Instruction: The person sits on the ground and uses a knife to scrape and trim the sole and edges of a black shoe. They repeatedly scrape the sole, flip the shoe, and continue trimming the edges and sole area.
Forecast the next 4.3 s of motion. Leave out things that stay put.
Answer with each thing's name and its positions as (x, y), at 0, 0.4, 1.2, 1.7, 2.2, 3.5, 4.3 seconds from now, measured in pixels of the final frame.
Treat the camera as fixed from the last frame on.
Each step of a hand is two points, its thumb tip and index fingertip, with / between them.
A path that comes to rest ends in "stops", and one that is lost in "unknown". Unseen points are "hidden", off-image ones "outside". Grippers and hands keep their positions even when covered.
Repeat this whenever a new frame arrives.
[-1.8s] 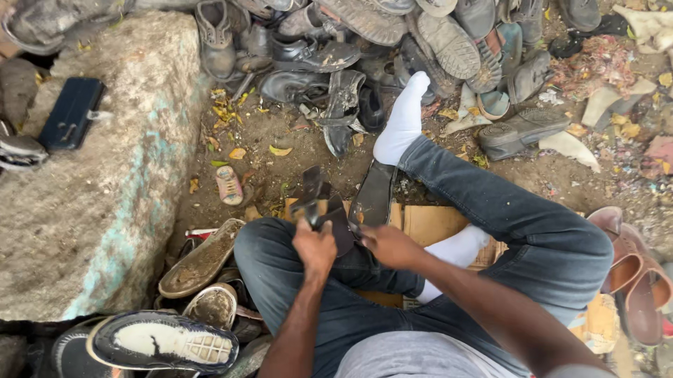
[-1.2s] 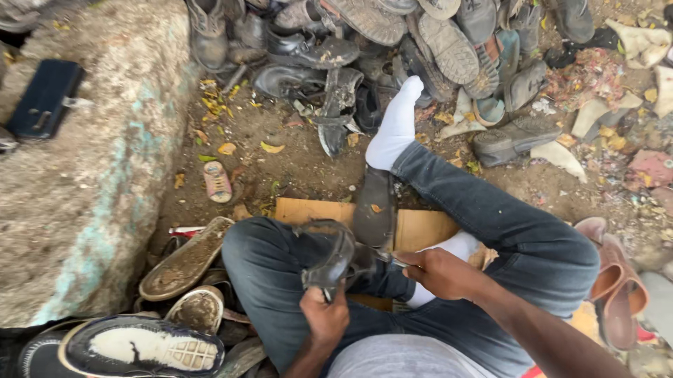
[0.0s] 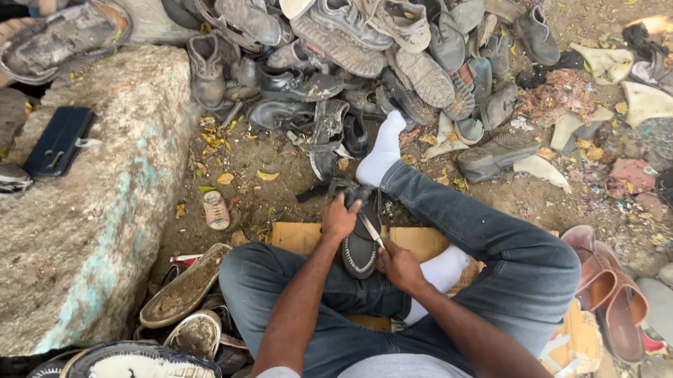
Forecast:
knife: (372, 232) (372, 240) (377, 217) (387, 201) (373, 210) (361, 220) (335, 196)
black shoe upper: (342, 194) (287, 171) hidden hidden hidden hidden hidden
black sole with white stitching: (361, 242) (361, 242) (362, 231) (137, 327) hidden (10, 373) (10, 373)
dusty black shoe: (327, 136) (327, 136) (327, 136) (327, 136) (330, 126) (327, 189) (322, 187)
left hand: (359, 200)/(344, 196) (294, 164)/(274, 170) (349, 224)/(339, 229) (214, 320)/(222, 290) (323, 134)/(330, 118) (335, 198)/(333, 196) (324, 199)/(323, 195)
right hand: (381, 249)/(381, 242) (380, 260)/(383, 242) (385, 241)/(383, 232) (391, 231)/(388, 220) (382, 231)/(385, 219) (373, 246)/(374, 232) (348, 221)/(346, 197)

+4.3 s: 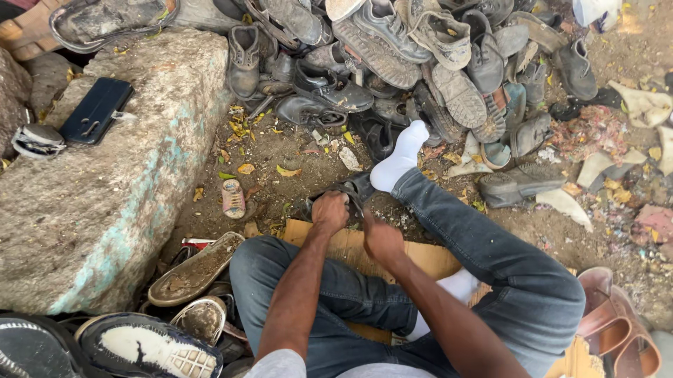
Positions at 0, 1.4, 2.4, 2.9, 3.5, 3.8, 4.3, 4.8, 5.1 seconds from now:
knife: (359, 208) (352, 214) (348, 242) (377, 241) (396, 276) (392, 277) (395, 266) (395, 252) (403, 262)
dusty black shoe: (345, 196) (349, 195) (351, 201) (368, 202) (388, 212) (392, 212) (401, 207) (406, 218) (405, 219)
left hand: (346, 209)/(345, 205) (351, 201)/(347, 197) (334, 214)/(332, 215) (375, 219)/(369, 220) (404, 224)/(400, 228) (404, 215)/(402, 218) (417, 206)/(416, 210) (412, 222)/(421, 211) (398, 230)/(395, 231)
right hand: (369, 235)/(369, 211) (355, 229)/(354, 228) (350, 252)/(345, 245) (376, 254)/(375, 249) (394, 287)/(396, 274) (388, 281)/(390, 272) (389, 263)/(390, 253) (386, 262)/(387, 253) (396, 272)/(398, 259)

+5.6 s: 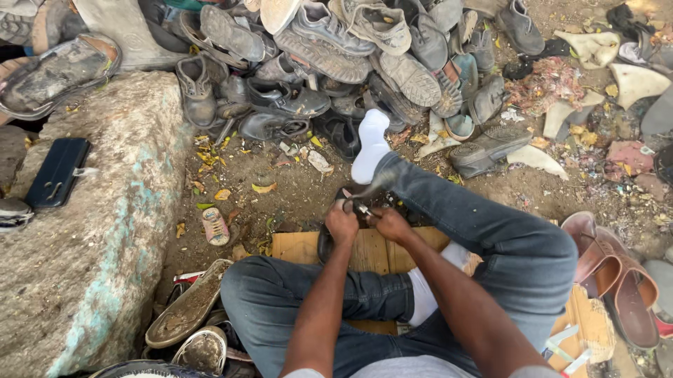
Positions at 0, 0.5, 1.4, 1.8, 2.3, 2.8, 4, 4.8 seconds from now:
knife: (365, 211) (362, 219) (361, 247) (362, 244) (367, 243) (367, 255) (366, 234) (366, 220)
dusty black shoe: (347, 212) (341, 215) (337, 212) (343, 210) (345, 199) (347, 204) (353, 213) (356, 217)
left hand: (351, 199)/(347, 199) (344, 200)/(339, 201) (333, 196)/(329, 195) (350, 239)/(343, 230) (351, 218)/(346, 217) (353, 218)/(351, 219) (341, 223)/(330, 221) (338, 234)/(326, 234)
right hand: (368, 216)/(368, 210) (364, 225)/(366, 221) (370, 261)/(369, 252) (364, 251)/(364, 243) (371, 256)/(372, 255) (372, 271)/(373, 269) (371, 260)/(371, 247) (372, 241)/(371, 235)

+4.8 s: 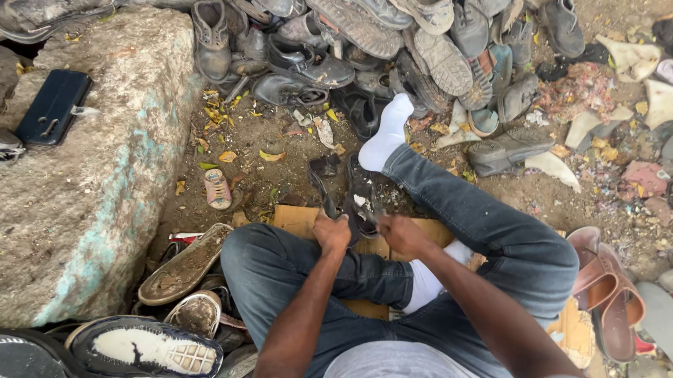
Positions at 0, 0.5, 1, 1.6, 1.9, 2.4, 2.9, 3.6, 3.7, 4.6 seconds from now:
knife: (376, 206) (371, 226) (392, 224) (373, 225) (376, 231) (391, 202) (492, 142) (489, 138) (468, 128) (377, 202)
dusty black shoe: (363, 196) (363, 196) (363, 196) (363, 196) (363, 196) (371, 199) (291, 224) (11, 352) stops
black leather shoe upper strip: (328, 189) (331, 201) (311, 207) (336, 181) (331, 142) hidden hidden hidden hidden hidden
dusty grey-brown shoe: (510, 151) (510, 151) (510, 151) (510, 151) (510, 151) (510, 151) (510, 151) (503, 156) (499, 153) (323, 165)
left hand: (346, 216)/(333, 214) (349, 227)/(339, 226) (330, 226)/(322, 225) (336, 203)/(322, 202) (409, 171)/(391, 155) (370, 195)/(347, 188) (290, 257)/(292, 238) (327, 207)/(318, 194) (337, 194)/(329, 183) (328, 188)/(305, 173)
right hand: (380, 228)/(379, 222) (378, 239)/(371, 224) (408, 245)/(405, 234) (383, 240)/(382, 226) (380, 242)/(382, 234) (392, 223)/(395, 207) (461, 167)/(470, 169) (470, 152)/(495, 151) (467, 151)/(495, 147) (358, 213)/(352, 215)

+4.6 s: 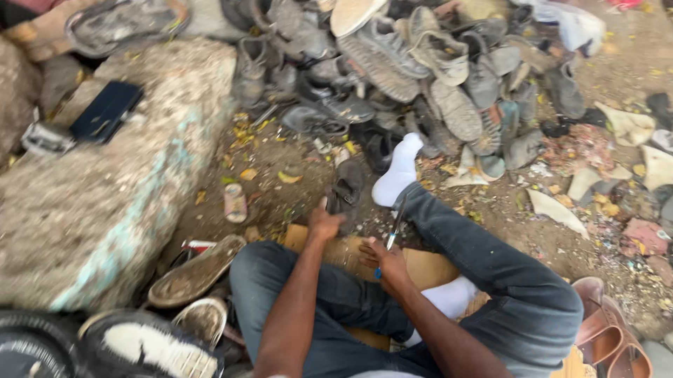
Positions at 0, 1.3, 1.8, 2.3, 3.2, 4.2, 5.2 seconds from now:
knife: (394, 231) (386, 227) (371, 214) (375, 225) (359, 238) (352, 258) (395, 277)
dusty grey-brown shoe: (343, 191) (342, 214) (342, 211) (342, 211) (344, 211) (354, 211) (392, 227)
left hand: (346, 214)/(325, 198) (357, 222)/(354, 211) (359, 223)/(359, 215) (359, 218)/(356, 213) (357, 215)/(353, 210) (353, 217)/(343, 199) (402, 244)/(396, 241)
right hand: (375, 240)/(369, 243) (396, 249)/(397, 236) (383, 237)/(382, 223) (387, 244)/(385, 228) (362, 246)/(359, 243) (353, 271)/(349, 272) (394, 290)/(396, 280)

